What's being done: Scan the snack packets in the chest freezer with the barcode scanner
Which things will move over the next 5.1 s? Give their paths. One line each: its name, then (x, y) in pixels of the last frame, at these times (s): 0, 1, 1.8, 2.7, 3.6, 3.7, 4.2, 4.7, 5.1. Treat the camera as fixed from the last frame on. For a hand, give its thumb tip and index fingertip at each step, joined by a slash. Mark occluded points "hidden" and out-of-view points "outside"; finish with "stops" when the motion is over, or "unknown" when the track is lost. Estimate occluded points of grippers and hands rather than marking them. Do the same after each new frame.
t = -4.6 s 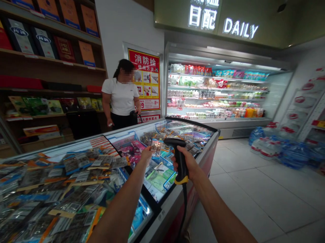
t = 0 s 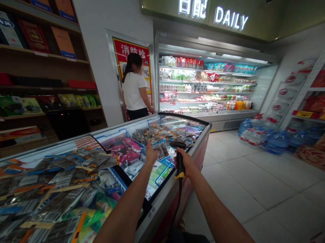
black and yellow barcode scanner: (179, 159) (163, 158) (173, 152) (174, 151) (163, 152) (163, 151) (180, 149) (189, 150) (197, 150)
dark snack packet with blue edge: (161, 150) (141, 146) hidden hidden hidden hidden hidden hidden hidden
clear snack packet with orange edge: hidden hidden hidden (157, 142) (146, 145) (143, 144) (118, 148) hidden hidden
left hand: (159, 151)/(151, 139) (137, 148)/(131, 137) (114, 143)/(112, 136) (153, 147)/(155, 145) (143, 148)/(144, 147) (139, 148)/(141, 147) (113, 148)/(114, 148) (142, 142)/(143, 139) (172, 149)/(172, 146)
right hand: (177, 148)/(176, 152) (159, 147)/(158, 152) (172, 142)/(170, 146) (173, 141)/(171, 145) (161, 141)/(158, 145) (161, 140)/(159, 145) (178, 139)/(176, 143) (187, 140)/(186, 145) (195, 141)/(194, 145)

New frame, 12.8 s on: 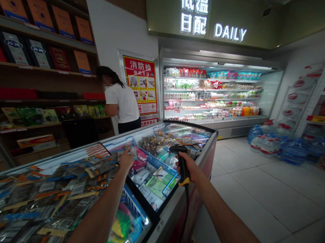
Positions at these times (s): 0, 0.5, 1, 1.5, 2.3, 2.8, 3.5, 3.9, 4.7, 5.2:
black and yellow barcode scanner: (182, 164) (196, 162) (210, 163) (209, 164) (179, 169) (178, 168) (186, 165) (188, 164) (197, 159) (193, 158)
dark snack packet with blue edge: hidden hidden hidden (183, 153) (156, 150) (153, 149) (141, 154) (128, 154) (134, 154) (134, 154)
left hand: (131, 155)/(132, 150) (128, 154)/(126, 150) (184, 156)/(183, 150) (185, 159)/(181, 149) (156, 159)/(153, 148) (150, 158)/(148, 148) (140, 158)/(141, 153) (131, 156)/(130, 155) (163, 146)/(160, 143) (166, 152)/(162, 144)
right hand: (179, 153)/(177, 157) (193, 152)/(192, 157) (207, 152)/(206, 156) (205, 153)/(204, 157) (176, 157)/(173, 162) (176, 156)/(173, 161) (183, 154)/(181, 158) (185, 154)/(183, 158) (194, 149)/(192, 153) (190, 147)/(188, 151)

